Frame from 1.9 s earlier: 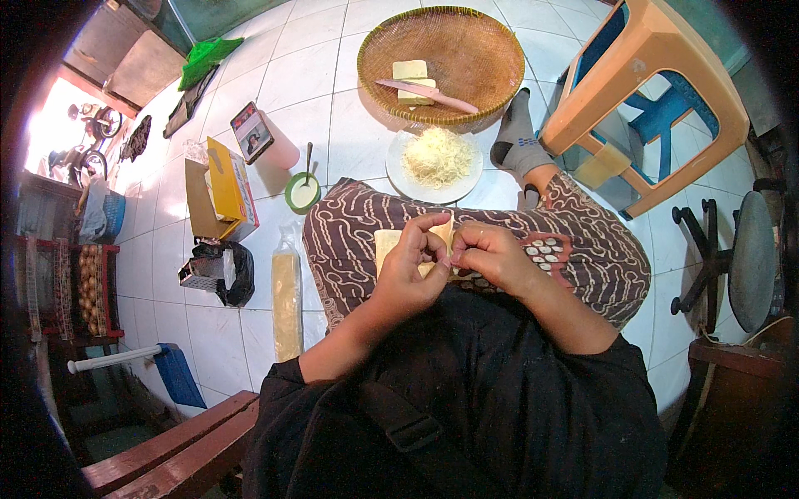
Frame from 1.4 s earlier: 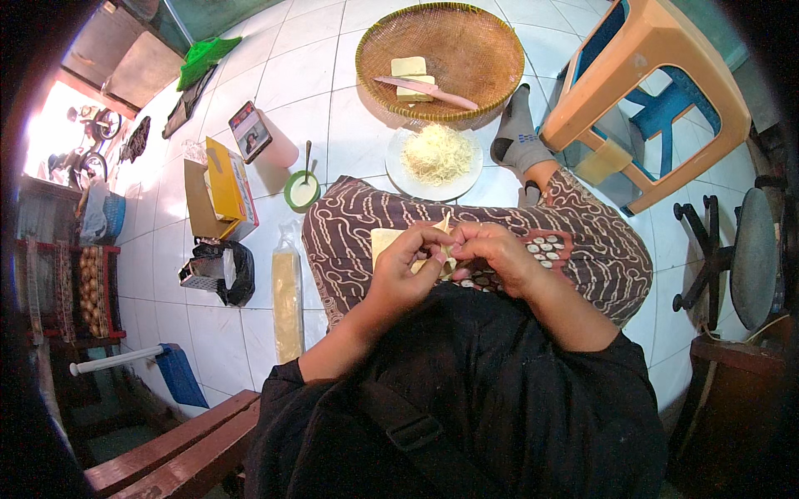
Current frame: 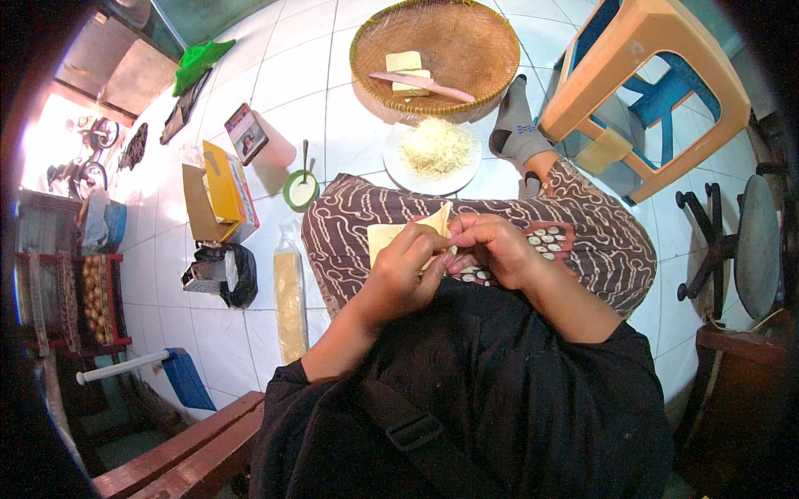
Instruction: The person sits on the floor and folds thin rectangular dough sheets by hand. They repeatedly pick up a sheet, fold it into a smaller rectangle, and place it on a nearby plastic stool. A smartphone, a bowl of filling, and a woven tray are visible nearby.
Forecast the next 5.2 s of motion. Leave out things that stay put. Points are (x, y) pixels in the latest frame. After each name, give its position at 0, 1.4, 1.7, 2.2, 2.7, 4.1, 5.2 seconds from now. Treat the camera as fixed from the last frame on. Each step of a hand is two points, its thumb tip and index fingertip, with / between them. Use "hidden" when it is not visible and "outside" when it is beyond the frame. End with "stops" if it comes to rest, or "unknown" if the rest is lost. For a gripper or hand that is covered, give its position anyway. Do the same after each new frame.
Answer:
thin dough sheet: hidden hidden hidden hidden (444, 246) (650, 200) (599, 147)
thin dough sheet: (406, 238) (405, 238) (405, 238) (407, 236) (415, 246) (390, 225) (382, 224)
left hand: (445, 255)/(445, 245) (440, 255)/(439, 249) (438, 258)/(439, 251) (436, 257)/(435, 252) (436, 251)/(428, 217) (293, 225)/(298, 206) (293, 229)/(297, 197)
right hand: (454, 236)/(450, 241) (454, 237)/(447, 240) (454, 239)/(449, 241) (459, 236)/(453, 237) (456, 252)/(447, 248) (731, 210)/(717, 180) (564, 198)/(548, 193)

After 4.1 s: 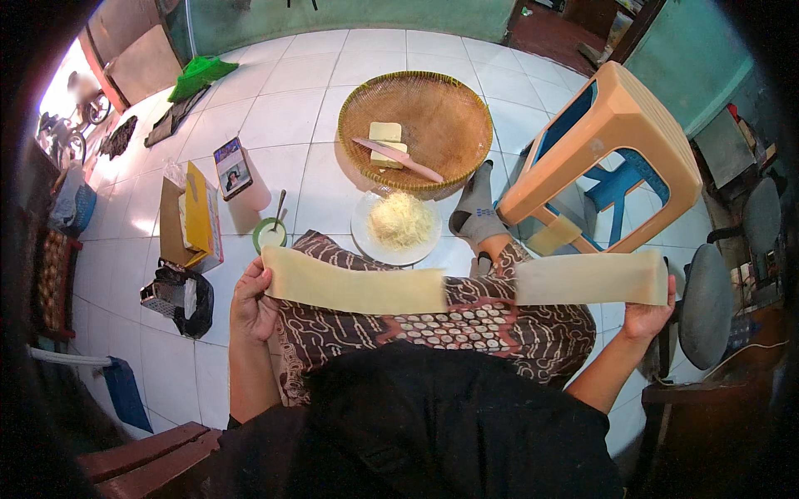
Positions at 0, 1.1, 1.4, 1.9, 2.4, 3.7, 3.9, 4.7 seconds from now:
thin dough sheet: (592, 278) (549, 233) stops
thin dough sheet: hidden hidden hidden hidden hidden hidden (413, 288) (463, 289)
thin dough sheet: (353, 287) (348, 287) (350, 303) (344, 307) (347, 309) (343, 311) (333, 315) (329, 286)
left hand: (266, 271)/(272, 254) (273, 276)/(279, 248) (253, 282)/(250, 261) (410, 318)/(414, 288) (410, 319)/(420, 290) (402, 310)/(398, 301) (383, 294)/(382, 290) (270, 276)/(279, 251)
right hand: (670, 280)/(656, 256) (512, 277)/(497, 272) (432, 284)/(439, 283) (436, 284)/(425, 285) (423, 299)/(428, 299) (425, 310)/(421, 309) (439, 298)/(428, 298) (530, 268)/(506, 258)

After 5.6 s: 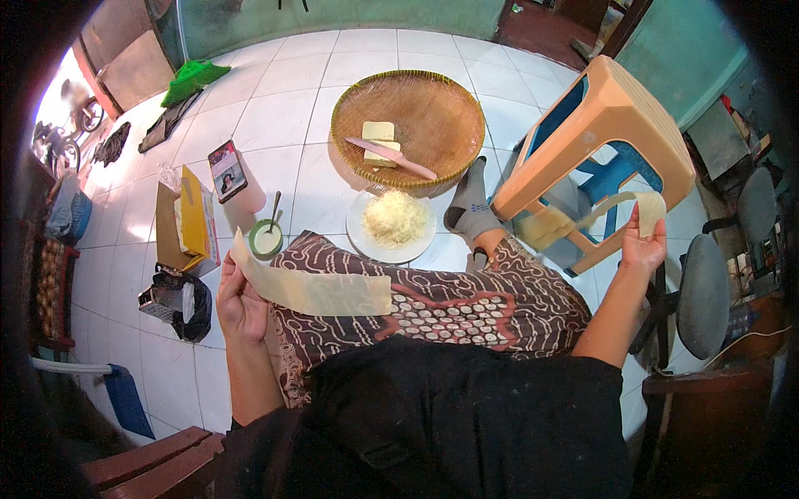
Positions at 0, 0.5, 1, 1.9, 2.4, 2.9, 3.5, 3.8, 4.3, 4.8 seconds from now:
clear plastic bag of dough sheets: (251, 333) (251, 333) (251, 333) (243, 346) (241, 349) (241, 358) (248, 346) (245, 342) (246, 347) (246, 349)
thin dough sheet: (621, 202) (551, 229) (551, 229) hidden hidden hidden hidden hidden hidden hidden
thin dough sheet: (307, 289) (358, 297) (419, 323) (547, 230) stops
left hand: (238, 268)/(236, 242) (338, 302)/(337, 283) (483, 358)/(508, 350) (228, 276)/(222, 267) (258, 347)/(247, 339) (205, 356)/(203, 349) (260, 383)/(230, 368) (259, 387)/(235, 374) (255, 390)/(239, 374) (252, 397)/(236, 376)
right hand: (657, 223)/(652, 205) (561, 278)/(551, 248) (504, 382)/(497, 333) (595, 231)/(591, 230) (552, 239)/(549, 239) (547, 241)/(545, 240) (544, 255)/(551, 259) (542, 253)/(550, 258) (547, 252)/(553, 254) (549, 252)/(554, 255)

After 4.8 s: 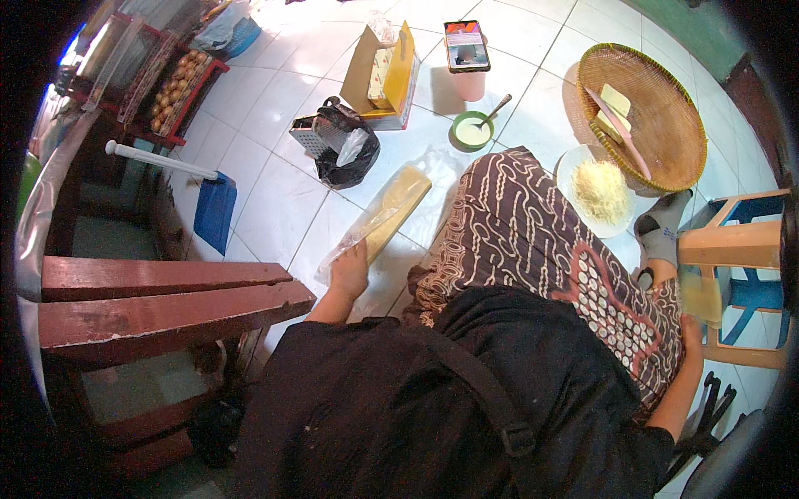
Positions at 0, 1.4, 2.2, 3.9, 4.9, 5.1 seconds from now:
smartphone: (467, 46) (467, 46) (467, 46) (467, 52) (434, 80) (437, 77)
pink plastic cup: (469, 85) (469, 85) (469, 85) (475, 84) (441, 107) (445, 106)
thin stack of dough sheets: (381, 225) (554, 297) (568, 286) (543, 248) (538, 243) (539, 241)
left hand: (361, 267)/(359, 239) (456, 236)/(493, 227) (562, 275)/(558, 261) (478, 56)/(434, 21) (446, 85)/(404, 42) (446, 83)/(408, 38)
right hand: (682, 317)/(682, 322) (642, 288)/(614, 278) (641, 311)/(652, 266) (615, 281)/(613, 257) (618, 276)/(617, 251) (618, 275)/(617, 250)

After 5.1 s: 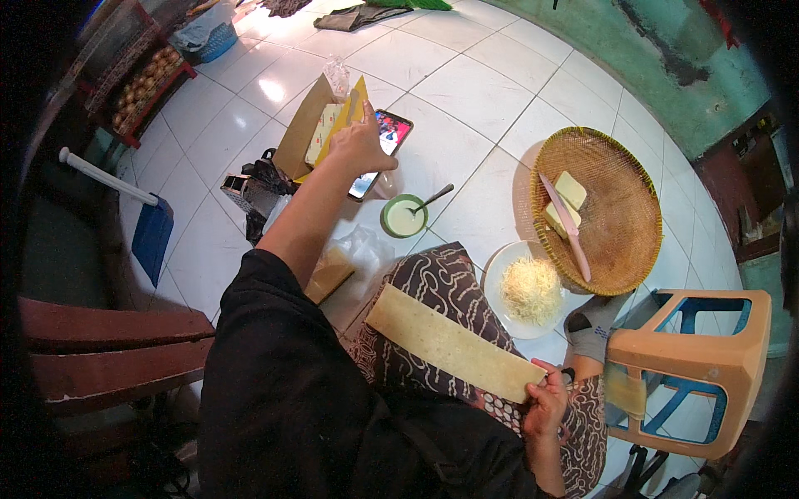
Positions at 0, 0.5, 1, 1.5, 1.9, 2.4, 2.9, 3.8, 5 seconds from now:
smartphone: (380, 155) (364, 177) (357, 174) stops
pink plastic cup: (382, 187) (368, 211) (373, 212) (377, 214) stops
thin stack of dough sheets: (454, 346) (457, 345) (458, 342) (481, 357) (468, 349) (467, 345) (465, 348) (474, 347) (477, 362)
thin dough sheet: hidden hidden hidden hidden hidden hidden hidden (532, 403) (284, 236)
left hand: (387, 165)/(360, 103) (377, 185)/(338, 123) (391, 174)/(342, 127) (508, 430)/(541, 404) (504, 420)/(536, 405) (504, 416)/(536, 407) (509, 415)/(530, 404) (524, 398)/(523, 390) (220, 198)/(237, 172)
right hand: (531, 387)/(535, 361) (532, 387)/(539, 360) (532, 386)/(540, 362) (562, 402)/(564, 381) (538, 415)/(541, 402) (531, 414)/(532, 410) (529, 417)/(526, 411) (543, 419)/(543, 410) (534, 436)/(536, 428)

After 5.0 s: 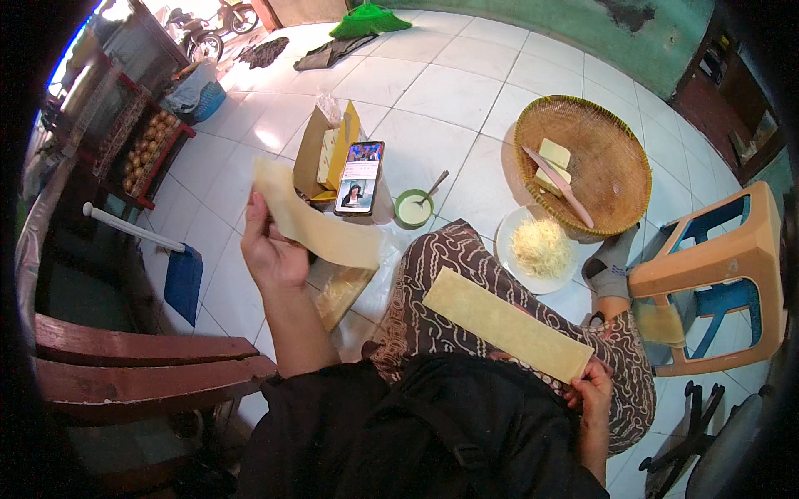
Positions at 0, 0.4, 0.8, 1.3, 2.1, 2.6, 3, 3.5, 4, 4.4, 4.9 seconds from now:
thin stack of dough sheets: (507, 324) (506, 325) (506, 325) (506, 325) (506, 328) (502, 324) (509, 329) (496, 323) (523, 338) (516, 343) (536, 353)
thin dough sheet: (312, 226) (479, 322) (507, 347) (722, 329) (661, 323) stops
thin dough sheet: hidden hidden hidden hidden hidden (507, 326) (526, 333) (512, 332) (459, 280) (327, 232) (537, 333)
left hand: (257, 202)/(267, 182) (533, 365)/(542, 357) (558, 439)/(592, 410) (508, 318)/(520, 289) (542, 365)/(553, 352) (551, 372)/(550, 357) (522, 322)/(520, 314) (534, 369)/(538, 340) (413, 244)/(419, 233) (254, 201)/(282, 176) (529, 320)/(527, 313)
right hand: (578, 380)/(578, 373) (579, 395)/(593, 358) (588, 438)/(595, 427) (755, 331)/(754, 323) (573, 370)/(578, 367) (563, 365)/(564, 361) (578, 367)/(576, 366) (556, 364)/(553, 363) (587, 374)/(579, 367) (586, 386)/(583, 385) (585, 385)/(594, 369)

